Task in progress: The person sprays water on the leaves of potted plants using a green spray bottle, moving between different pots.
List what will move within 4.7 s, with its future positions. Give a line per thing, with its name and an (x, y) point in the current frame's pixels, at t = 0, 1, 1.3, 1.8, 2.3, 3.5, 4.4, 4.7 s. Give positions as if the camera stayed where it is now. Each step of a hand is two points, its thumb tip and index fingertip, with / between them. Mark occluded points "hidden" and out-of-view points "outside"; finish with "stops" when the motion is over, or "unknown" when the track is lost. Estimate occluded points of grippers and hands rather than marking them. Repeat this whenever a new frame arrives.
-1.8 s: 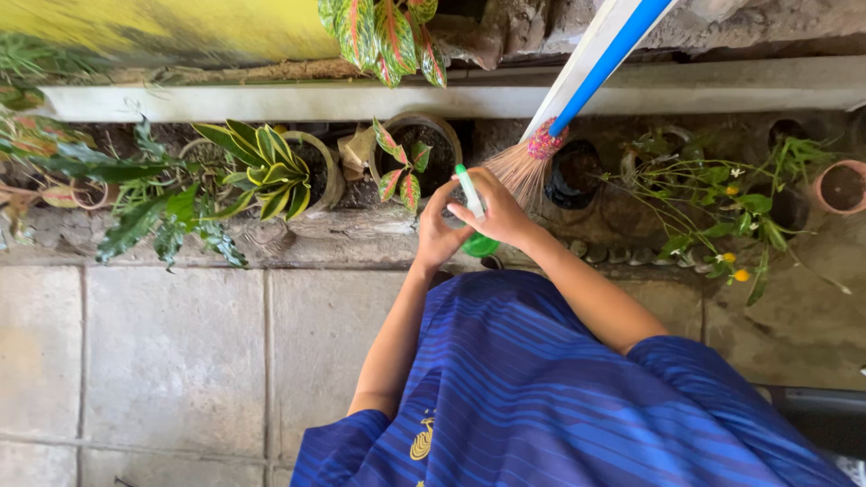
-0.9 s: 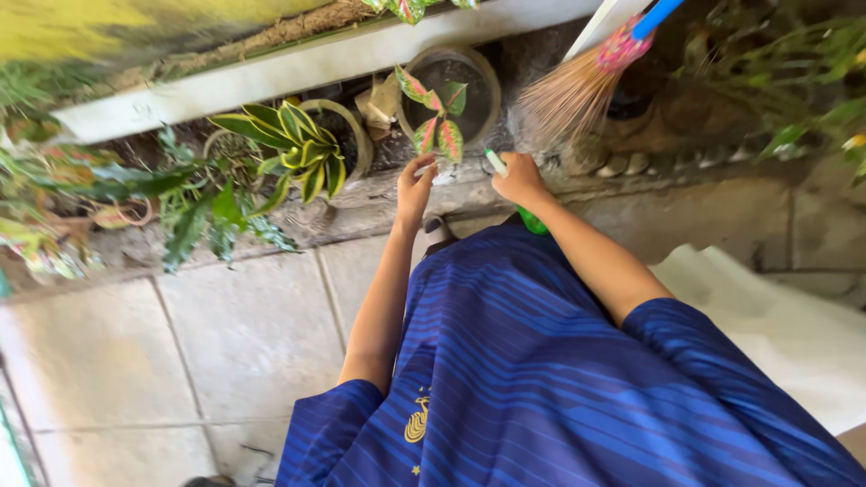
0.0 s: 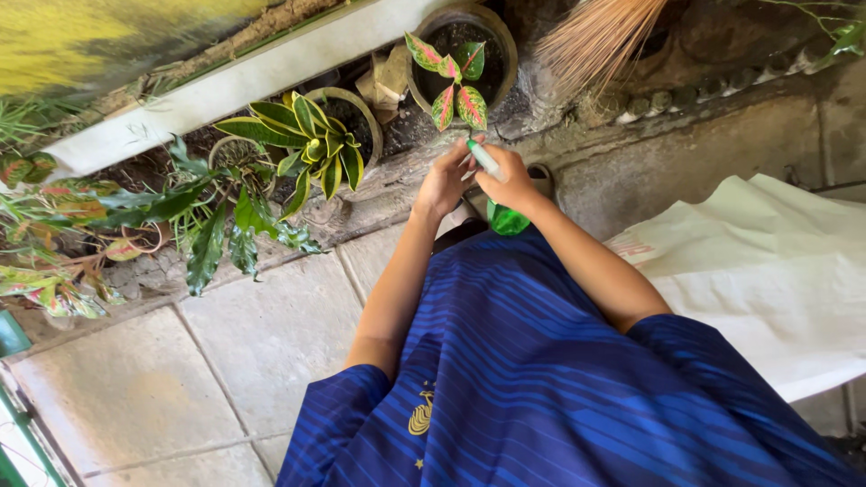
green spray bottle with white nozzle: (503, 211) (536, 211) stops
right hand: (478, 173)/(474, 164) (518, 164)/(518, 162) (516, 162)/(519, 162) (512, 171)/(515, 165) (514, 177)/(517, 173) (519, 170)/(521, 168) (517, 167)/(516, 162) (517, 164)/(516, 161)

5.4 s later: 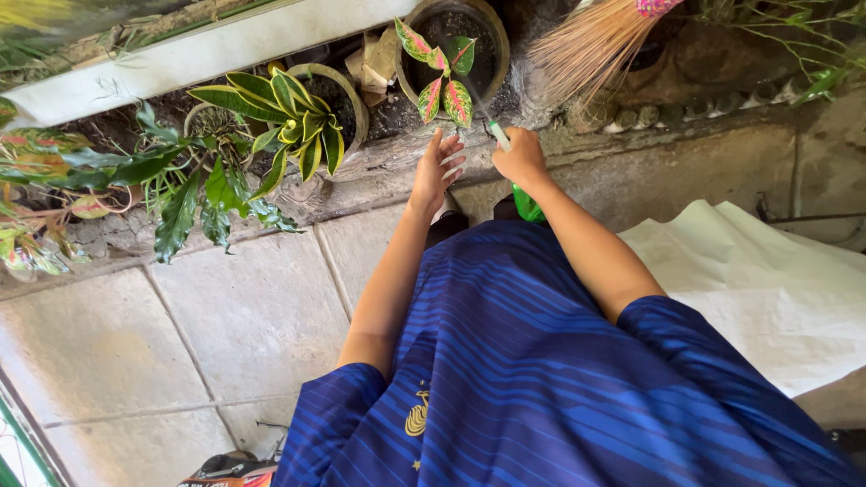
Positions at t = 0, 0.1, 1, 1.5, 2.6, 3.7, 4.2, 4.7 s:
right hand: (500, 148)/(500, 144) (501, 149)/(501, 147) (497, 153)/(499, 151) (500, 158)/(503, 149) (505, 163)/(508, 158) (513, 157)/(518, 154) stops

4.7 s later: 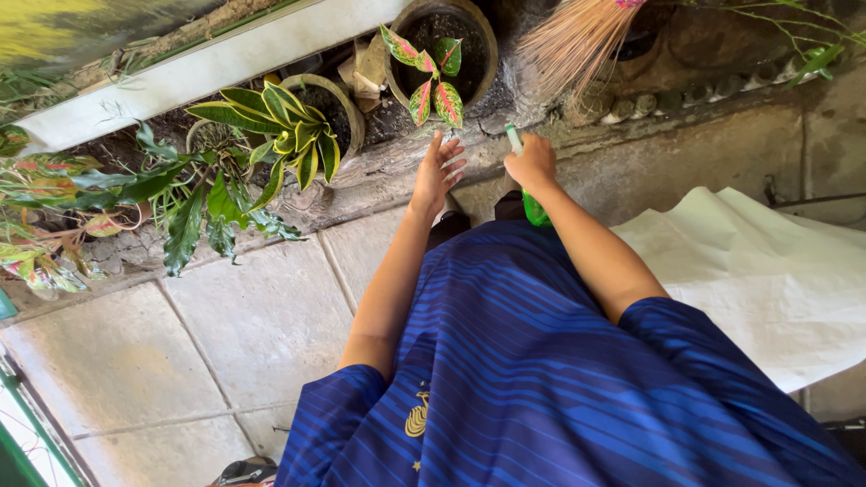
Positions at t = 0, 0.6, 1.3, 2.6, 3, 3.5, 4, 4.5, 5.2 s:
green spray bottle with white nozzle: (532, 204) (532, 203) (544, 202) (548, 202) (551, 206) (533, 197) (505, 183) (471, 187) (457, 201)
left hand: (436, 136)/(459, 141) (437, 136)/(460, 140) (433, 138)/(457, 139) (430, 136)/(455, 137) (434, 136)/(458, 137) (484, 162)/(481, 137) (502, 172)/(482, 120) (466, 149)/(458, 132) (450, 159)/(440, 146)
right hand: (514, 153)/(518, 150) (505, 153)/(508, 146) (508, 159)/(511, 151) (512, 158)/(514, 151) (513, 163)/(516, 157) (509, 148)/(510, 145) (480, 126)/(483, 129) (450, 169)/(451, 125) (481, 142)/(489, 98)

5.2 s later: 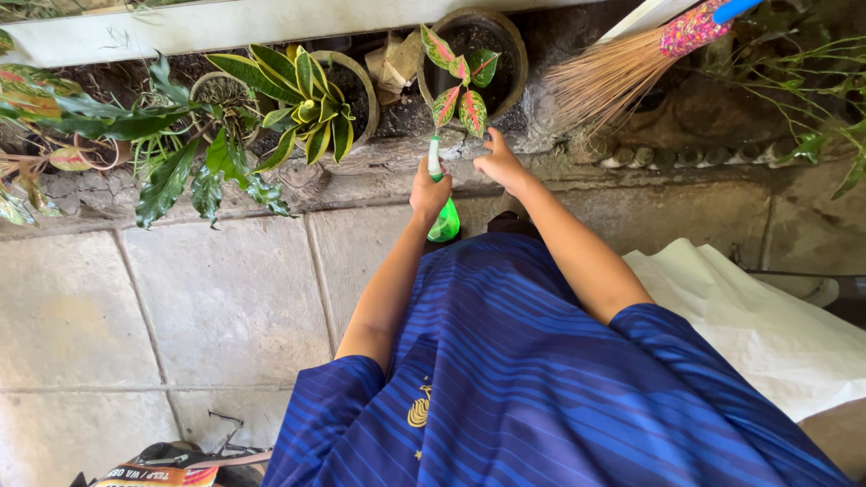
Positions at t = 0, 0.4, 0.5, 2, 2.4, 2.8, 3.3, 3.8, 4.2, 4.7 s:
left hand: (446, 176)/(439, 161) (451, 179)/(443, 157) (452, 178)/(445, 161) (453, 188)/(445, 173) (452, 187)/(439, 165) (444, 185)/(432, 170) (440, 188)/(428, 178) (439, 183)/(433, 171) (444, 181)/(437, 170) (451, 168)/(440, 153)
right hand: (478, 166)/(492, 128) (493, 161)/(506, 123) (495, 161)/(508, 126) (497, 166)/(510, 132) (498, 168)/(510, 136) (497, 171)/(506, 139) stops

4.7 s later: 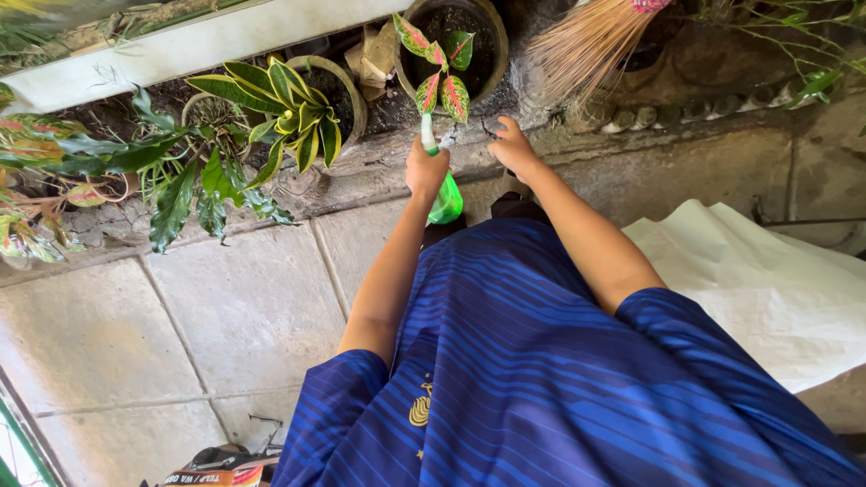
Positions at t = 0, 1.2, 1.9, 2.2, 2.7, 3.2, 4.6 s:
left hand: (444, 151)/(432, 137) (445, 130)/(438, 122) (462, 137)/(452, 123) (465, 146)/(456, 135) (464, 163)/(453, 152) (453, 164)/(441, 155) (446, 176)/(420, 152)
right hand: (493, 151)/(501, 117) (493, 148)/(502, 116) (497, 147)/(507, 117) (498, 147)/(506, 117) (496, 148)/(504, 117) (494, 151)/(501, 120) (423, 195)/(427, 148)

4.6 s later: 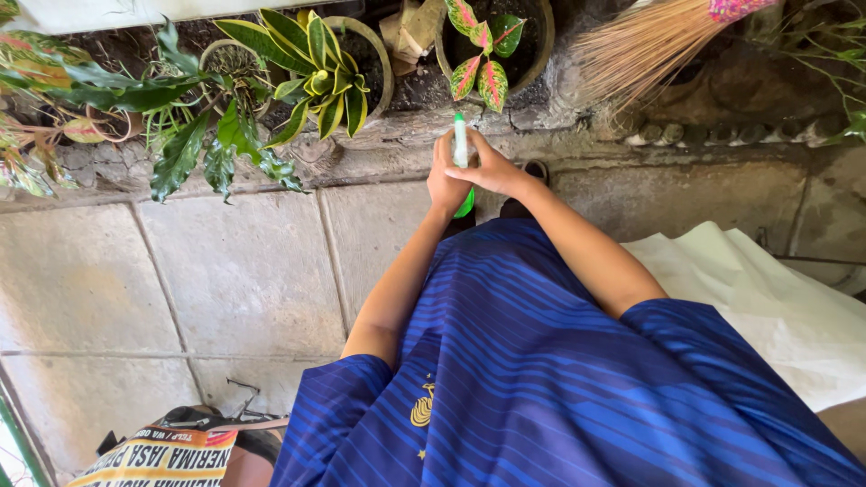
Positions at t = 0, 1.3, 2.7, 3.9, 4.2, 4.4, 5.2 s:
green spray bottle with white nozzle: (464, 189) (474, 91) (550, 25) outside outside outside outside
left hand: (476, 157)/(454, 130) (494, 120)/(477, 62) outside outside outside outside outside
right hand: (452, 173)/(460, 129) (451, 75)/(455, 43) outside outside outside outside outside

